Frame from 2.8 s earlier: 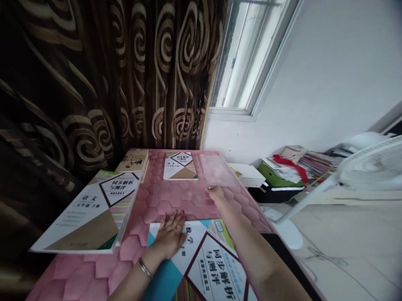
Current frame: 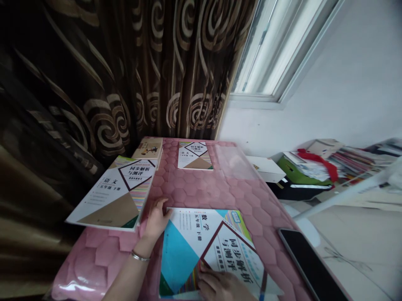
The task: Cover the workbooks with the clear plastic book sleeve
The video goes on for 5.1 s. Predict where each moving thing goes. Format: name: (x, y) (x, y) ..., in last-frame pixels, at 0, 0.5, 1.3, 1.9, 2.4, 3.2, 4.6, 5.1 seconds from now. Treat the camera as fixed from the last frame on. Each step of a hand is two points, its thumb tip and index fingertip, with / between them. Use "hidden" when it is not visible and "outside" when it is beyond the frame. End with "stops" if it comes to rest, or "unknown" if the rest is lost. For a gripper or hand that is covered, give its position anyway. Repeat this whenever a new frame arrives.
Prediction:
blue and white math workbook: (213, 254) (211, 254) (212, 242) (211, 237) (211, 240) (208, 242) stops
clear plastic book sleeve: (199, 191) (199, 191) (199, 185) (197, 181) (196, 183) stops
left hand: (168, 209)/(168, 200) (167, 207)/(169, 204) (171, 202)/(168, 205) (176, 184)/(174, 181) unknown

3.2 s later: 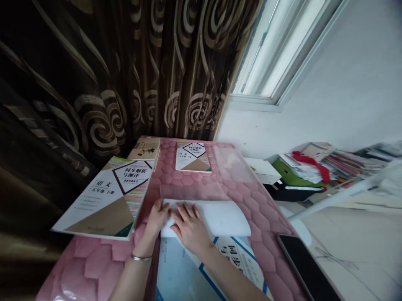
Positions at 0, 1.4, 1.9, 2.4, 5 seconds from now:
right hand: (171, 228)/(169, 211) (222, 204)/(226, 208) (224, 198)/(225, 201) (231, 200)/(233, 204) (242, 205)/(239, 206)

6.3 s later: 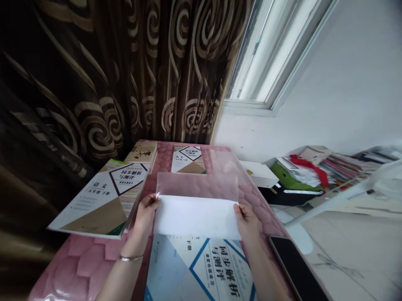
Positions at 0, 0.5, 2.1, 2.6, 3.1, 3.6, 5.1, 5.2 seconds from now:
blue and white math workbook: (199, 251) (200, 253) (201, 265) (200, 265) (199, 263) (201, 264) (198, 264) (197, 263)
clear plastic book sleeve: (197, 187) (200, 188) (193, 213) stops
right hand: (235, 204)/(234, 208) (237, 205)/(236, 209) (237, 227)/(234, 227) (236, 230)/(232, 229) (240, 242)/(235, 239) (239, 239)/(232, 237) unknown

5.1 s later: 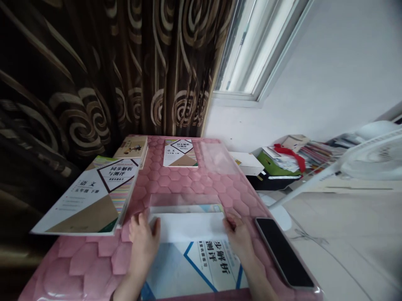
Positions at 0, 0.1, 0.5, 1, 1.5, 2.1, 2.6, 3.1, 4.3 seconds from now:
left hand: (156, 218)/(150, 210) (153, 219)/(146, 214) (152, 223)/(145, 216) (146, 225)/(145, 218) (149, 223)/(147, 218) (148, 226)/(151, 221) (150, 226)/(151, 222) (151, 224)/(153, 222) (154, 226)/(153, 222)

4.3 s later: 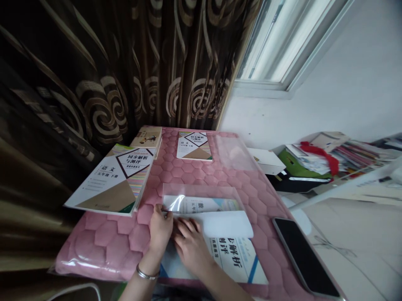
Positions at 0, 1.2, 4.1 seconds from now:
left hand: (166, 213)/(166, 209) (166, 209)/(166, 208) (206, 230)/(224, 222)
right hand: (172, 240)/(166, 230) (175, 231)/(169, 221) unknown

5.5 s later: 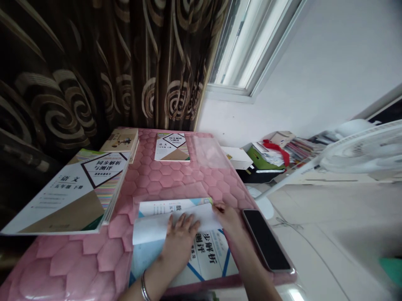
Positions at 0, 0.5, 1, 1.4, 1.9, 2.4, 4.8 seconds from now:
blue and white math workbook: (181, 240) (180, 241) (180, 239) (179, 239) (179, 240) (179, 239) (181, 229)
clear plastic book sleeve: (173, 198) (172, 198) (173, 197) (172, 197) (172, 197) (173, 196) (182, 173)
left hand: (188, 235)/(200, 223) (196, 228)/(194, 216) (198, 222)/(194, 212) (194, 221)/(190, 209) (199, 219)/(195, 204) (202, 219)/(197, 204) (136, 194)/(136, 199)
right hand: (214, 207)/(212, 209) (206, 222)/(201, 216) (206, 224)/(200, 216) (204, 225)/(200, 217) (205, 225)/(200, 217) (215, 213)/(214, 210) (219, 191)/(217, 191)

